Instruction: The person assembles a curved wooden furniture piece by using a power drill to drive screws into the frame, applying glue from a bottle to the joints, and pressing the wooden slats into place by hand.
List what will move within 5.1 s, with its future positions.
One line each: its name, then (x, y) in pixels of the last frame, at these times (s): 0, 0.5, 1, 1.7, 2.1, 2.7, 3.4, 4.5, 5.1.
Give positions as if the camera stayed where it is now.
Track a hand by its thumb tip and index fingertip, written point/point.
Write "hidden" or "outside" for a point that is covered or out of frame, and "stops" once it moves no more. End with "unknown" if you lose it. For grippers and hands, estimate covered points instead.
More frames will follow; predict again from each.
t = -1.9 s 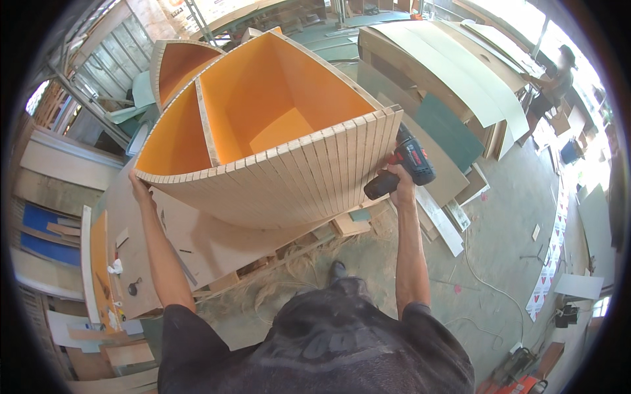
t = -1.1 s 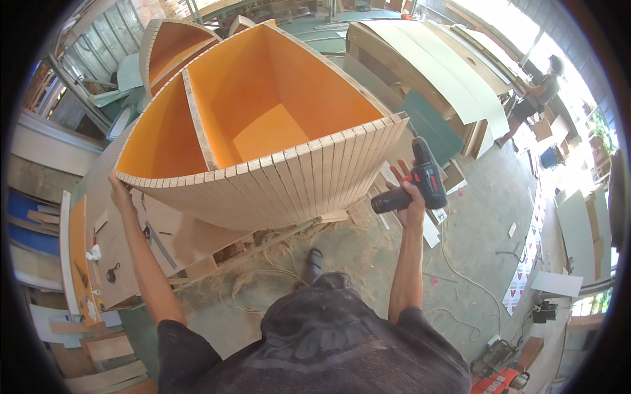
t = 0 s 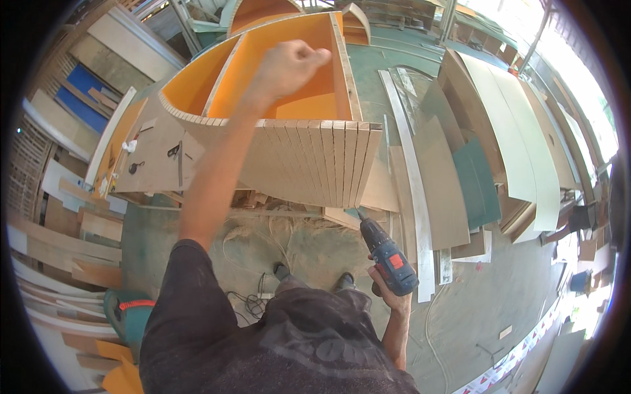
blue cordless power drill: (388, 260) (394, 251) (387, 238) (378, 223) (378, 222) (372, 221) stops
left hand: (328, 53)/(310, 64) (367, 96)/(350, 100) (365, 91)/(351, 97) (366, 92)/(351, 100) (364, 92)/(348, 99) (364, 91)/(349, 102) (366, 91)/(350, 101) (372, 95)/(344, 97) (365, 92)/(345, 96)
right hand: (370, 270)/(382, 250) (378, 256)/(395, 232) (373, 244)/(394, 213) (366, 231)/(387, 197) (366, 231)/(387, 197) (361, 229)/(384, 196) (359, 227)/(382, 200) stops

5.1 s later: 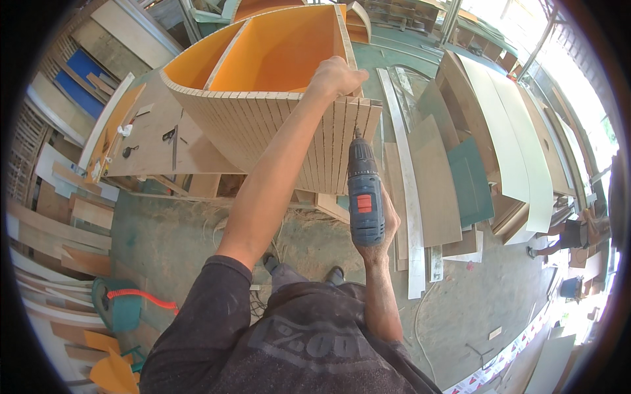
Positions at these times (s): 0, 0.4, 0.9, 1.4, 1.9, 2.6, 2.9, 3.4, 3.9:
blue cordless power drill: (364, 198) (364, 198) (366, 214) (331, 235) (293, 249) (160, 168) (149, 160) (149, 148) (146, 148)
left hand: (364, 75)/(344, 79) (364, 74)/(343, 76) (363, 76)/(348, 82) (366, 53)/(354, 49) (251, 277)/(250, 276) (214, 277)/(217, 281) (187, 281)/(192, 283) (165, 269)/(168, 274) (139, 260)/(142, 262)
right hand: (356, 206)/(375, 174) (354, 206)/(375, 175) (360, 215)/(377, 188) (329, 241)/(328, 217) (301, 261)/(304, 254) (167, 178)/(165, 158) (158, 165)/(153, 149) (159, 154)/(155, 139) (161, 199)/(161, 190)

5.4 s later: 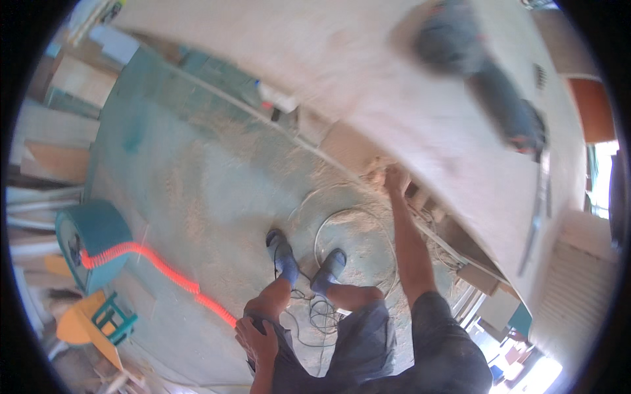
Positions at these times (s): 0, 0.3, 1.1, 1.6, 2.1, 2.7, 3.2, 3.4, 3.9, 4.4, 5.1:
curved slatted wooden cabinet with orange interior: (572, 295) (572, 295) (592, 303) (575, 263) (583, 246) (600, 233) (603, 240) (602, 242) (603, 241) (603, 243) (606, 249)
handful of sawdust: (380, 174) (418, 251) (496, 378) hidden hidden (554, 307) (535, 294) (534, 294) (536, 291) (538, 295) (540, 297)
left hand: (265, 326)/(250, 322) (272, 321)/(260, 312) unknown
right hand: (386, 172)/(388, 165) (417, 249)/(414, 244) (506, 382)/(502, 375) (546, 351)/(544, 347) (560, 334)/(557, 330) (562, 312)/(560, 306) (544, 299)/(542, 293) (543, 298)/(541, 294) (543, 295)/(543, 292) (547, 296)/(546, 294) (550, 300)/(548, 298)

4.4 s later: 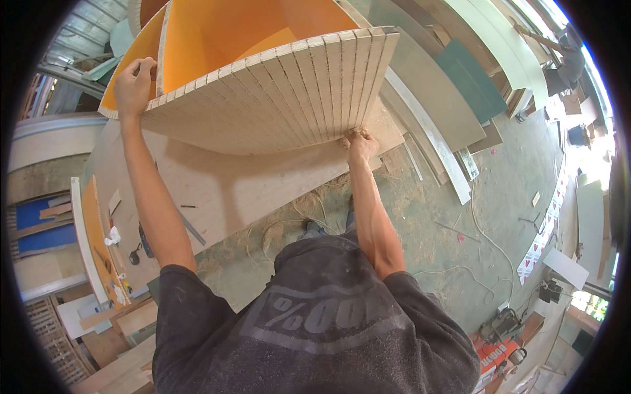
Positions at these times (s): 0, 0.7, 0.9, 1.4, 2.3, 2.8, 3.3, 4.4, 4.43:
curved slatted wooden cabinet with orange interior: (258, 65) (253, 70) (255, 69) (251, 71) (257, 65) (280, 73) (279, 72) (241, 70) (250, 67)
handful of sawdust: (352, 137) (353, 138) (355, 135) (349, 138) (349, 139) (349, 139) (339, 140) (353, 147) (353, 147)
left hand: (147, 63)/(151, 70) (150, 60)/(156, 69) (148, 60)/(155, 68) (148, 60)/(154, 69) outside outside outside outside outside
right hand: (350, 131)/(349, 130) (355, 128)/(357, 126) (356, 124)/(360, 124) (361, 119)/(358, 119) (342, 117)/(350, 123) (332, 102)/(356, 111) (343, 143)/(359, 132) (356, 101)/(371, 105) (363, 101)/(377, 107)

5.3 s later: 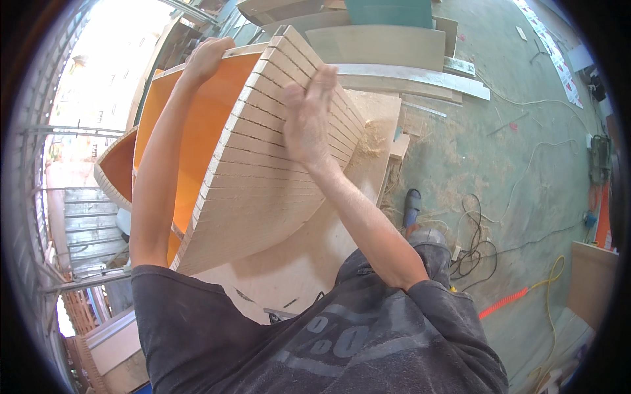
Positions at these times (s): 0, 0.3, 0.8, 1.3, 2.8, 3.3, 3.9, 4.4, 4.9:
right hand: (279, 94)/(325, 68) (351, 132)/(366, 110) (364, 149)/(365, 144) (295, 100)/(317, 82) (363, 145)/(370, 129) (359, 133)/(360, 131) (244, 94)/(298, 62) (209, 94)/(281, 41) (229, 109)/(284, 44)

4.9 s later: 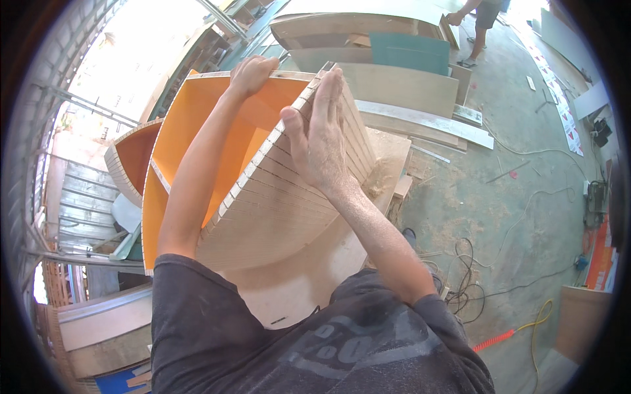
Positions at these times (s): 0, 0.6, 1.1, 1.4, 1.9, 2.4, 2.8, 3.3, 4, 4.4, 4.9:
curved slatted wooden cabinet with orange interior: (259, 167) (256, 172) (259, 168) (261, 171) (255, 170) (257, 171) (260, 167) (263, 171) (276, 161) stops
handful of sawdust: (378, 180) (378, 180) (378, 180) (373, 173) (375, 177) (376, 180) (376, 180) (376, 180) (368, 188) (365, 190) (362, 200)
left hand: (266, 69)/(266, 72) (266, 71)/(266, 76) (270, 70)/(258, 80) (265, 72)/(266, 77) (264, 72)/(264, 76) (267, 70)/(262, 76) (263, 69)/(260, 74) (256, 77)/(254, 81) (261, 69)/(260, 85) stops
right hand: (270, 125)/(326, 79) (304, 121)/(312, 86) (375, 158)/(380, 150) (366, 189)/(368, 183) (347, 107)/(346, 103) (283, 138)/(320, 97) (326, 165)/(357, 145) (346, 190)/(364, 173) (358, 198)/(365, 182) (359, 193)/(369, 177) (368, 196)/(378, 172)

